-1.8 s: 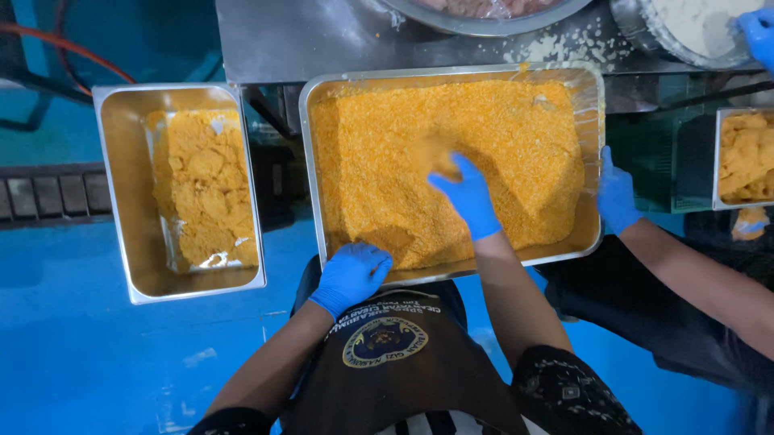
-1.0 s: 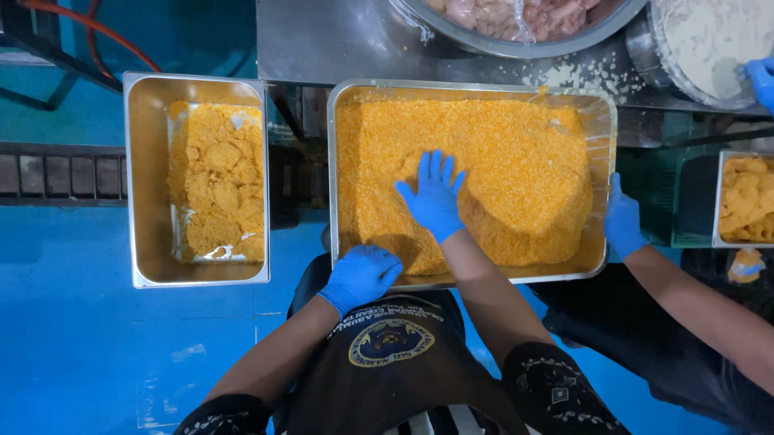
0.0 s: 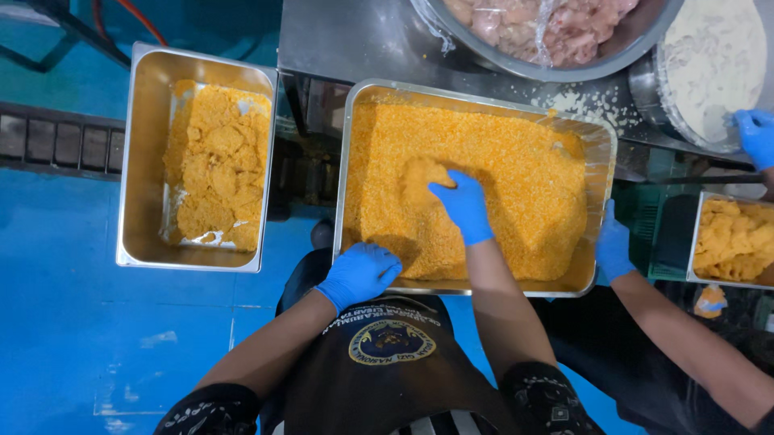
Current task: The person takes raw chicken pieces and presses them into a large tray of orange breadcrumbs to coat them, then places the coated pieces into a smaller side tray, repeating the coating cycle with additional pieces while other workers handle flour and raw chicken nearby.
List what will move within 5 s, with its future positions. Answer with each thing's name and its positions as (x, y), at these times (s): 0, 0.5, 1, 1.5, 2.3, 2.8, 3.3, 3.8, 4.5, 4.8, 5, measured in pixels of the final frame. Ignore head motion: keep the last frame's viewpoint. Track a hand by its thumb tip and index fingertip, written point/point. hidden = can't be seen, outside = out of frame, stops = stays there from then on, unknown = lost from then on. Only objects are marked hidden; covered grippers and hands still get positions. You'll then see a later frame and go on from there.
breaded chicken piece: (423, 181) (414, 187) (419, 187) (424, 187) (461, 170) (219, 181) hidden hidden hidden hidden hidden
breaded chicken piece: hidden hidden hidden hidden hidden hidden hidden hidden (491, 236) (453, 195) (434, 190)
right hand: (429, 185)/(440, 170) (421, 195)/(446, 165) (385, 197)/(400, 163) (445, 188)/(444, 181) (455, 183)/(459, 176) (302, 171)/(297, 156) (452, 230)/(460, 214) (462, 238)/(462, 220) (487, 236)/(493, 235) (461, 220)/(468, 195) (421, 246)/(448, 221)

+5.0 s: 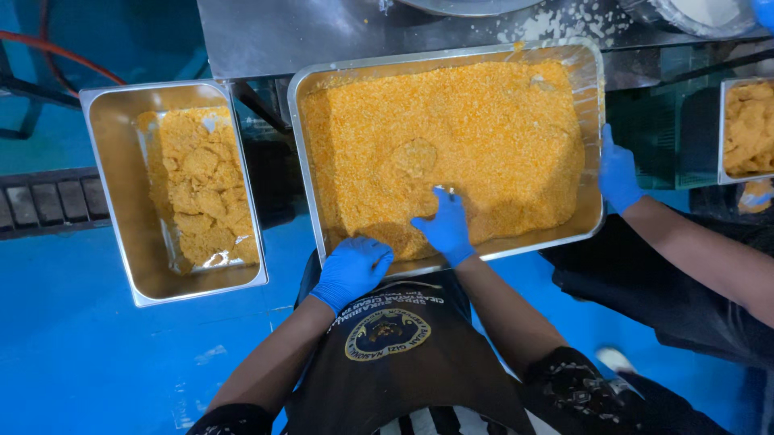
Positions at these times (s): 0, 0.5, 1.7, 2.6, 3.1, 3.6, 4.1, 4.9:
breaded chicken piece: (414, 158) hidden (422, 154) (400, 149) (388, 147) (405, 148) (448, 123) hidden
right hand: (414, 218)/(437, 186) (399, 172)/(422, 137) (418, 169)/(419, 146) (379, 177)/(399, 135) (384, 181)/(389, 125) (415, 166)/(411, 139) (446, 141)/(446, 136) (374, 178)/(375, 171)

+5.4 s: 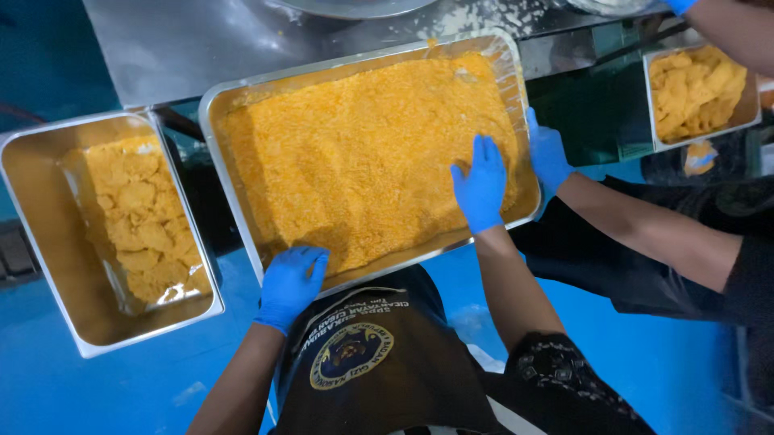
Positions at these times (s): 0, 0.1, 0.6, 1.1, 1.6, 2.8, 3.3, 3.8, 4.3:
breaded chicken piece: hidden hidden hidden (395, 165) (355, 155) hidden (320, 171) (324, 178) (328, 168)
left hand: (326, 259)/(326, 255) (323, 258)/(323, 254) (324, 255)/(322, 252) (325, 248)/(323, 248) (326, 243)/(323, 245) stops
right hand: (452, 168)/(475, 138) (440, 157)/(461, 120) (375, 172)/(398, 127) (397, 177)/(396, 158) (371, 205)/(353, 177) (302, 213)/(296, 154) (364, 262)/(341, 237) (348, 190)/(342, 171) (334, 177)/(331, 157)

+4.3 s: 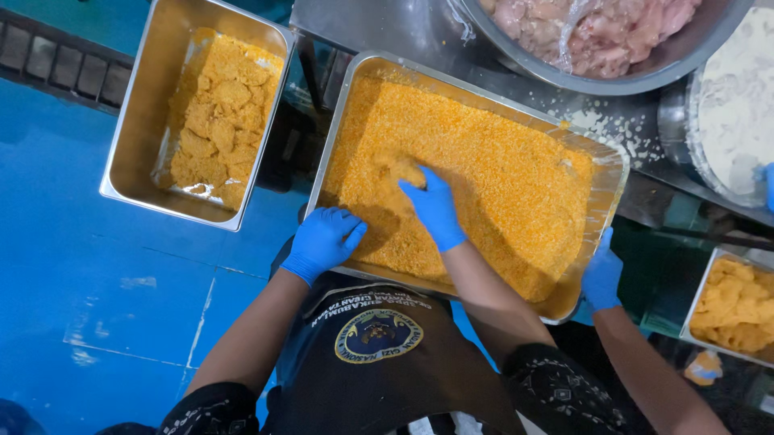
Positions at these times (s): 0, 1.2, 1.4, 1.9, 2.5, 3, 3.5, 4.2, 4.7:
breaded chicken piece: (403, 173) (422, 166) (425, 164) (430, 160) (458, 168) (321, 94) hidden hidden hidden
right hand: (402, 183)/(407, 166) (368, 230)/(375, 181) (386, 201)/(408, 154) (428, 168)/(428, 166) (472, 177)/(484, 165) (347, 74)/(329, 77) (392, 160)/(394, 155) (413, 261)/(428, 234) (511, 278)/(544, 276)

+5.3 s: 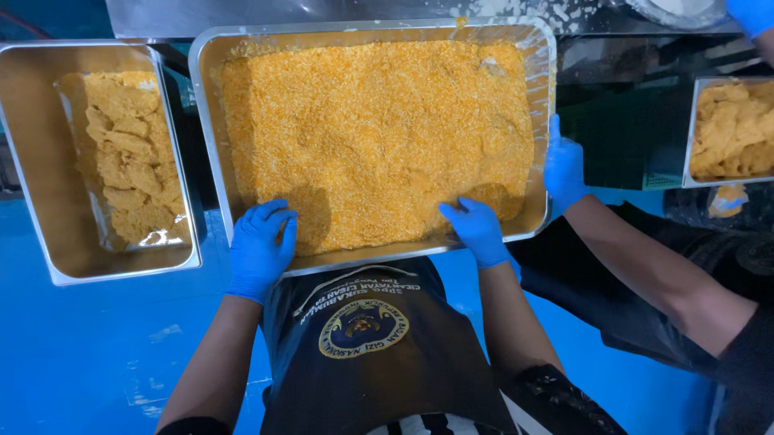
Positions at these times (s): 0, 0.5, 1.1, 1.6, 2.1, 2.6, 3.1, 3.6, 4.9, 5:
breaded chicken piece: hidden (385, 201) (373, 173) (368, 161) (364, 148) (359, 135) (366, 143) hidden (335, 111) (273, 109)
left hand: (293, 223)/(293, 215) (294, 219)/(292, 213) (320, 207)/(293, 164) (314, 228)/(296, 193) (314, 228)/(311, 214) (309, 229)/(309, 215) (309, 227)/(309, 215) (308, 226)/(308, 214) (308, 226)/(308, 225) (306, 224)/(306, 223)
right hand: (439, 210)/(457, 209) (402, 194)/(400, 181) (400, 178)/(397, 158) (332, 203)/(331, 149) (356, 185)/(349, 141) (374, 161)/(383, 138) (384, 159)/(382, 139) (307, 166)/(321, 104) (330, 114)/(342, 84) (267, 104)/(279, 75)

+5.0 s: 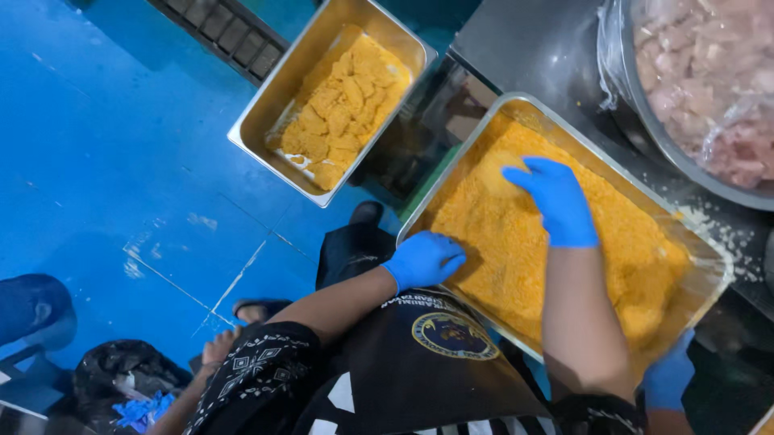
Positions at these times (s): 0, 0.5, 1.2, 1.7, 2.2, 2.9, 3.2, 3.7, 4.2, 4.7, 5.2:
breaded chicken piece: hidden hidden hidden (577, 316) (507, 235) (508, 231) (508, 230) (508, 228) (501, 230) (499, 224) (497, 217)
left hand: (461, 262)/(457, 260) (451, 268)/(453, 264) (443, 270)/(448, 269) (445, 267)/(449, 265) (451, 270)/(453, 267) (453, 266)/(454, 262) stops
right hand: (510, 172)/(523, 159) (461, 252)/(477, 232) (569, 311)/(572, 316) (576, 308)/(578, 300) (501, 296)/(536, 281) (457, 239)/(500, 207) (456, 239)/(485, 202) (501, 237)/(519, 225) (488, 286)/(499, 270) (467, 229)/(510, 204) (479, 225)/(489, 200)

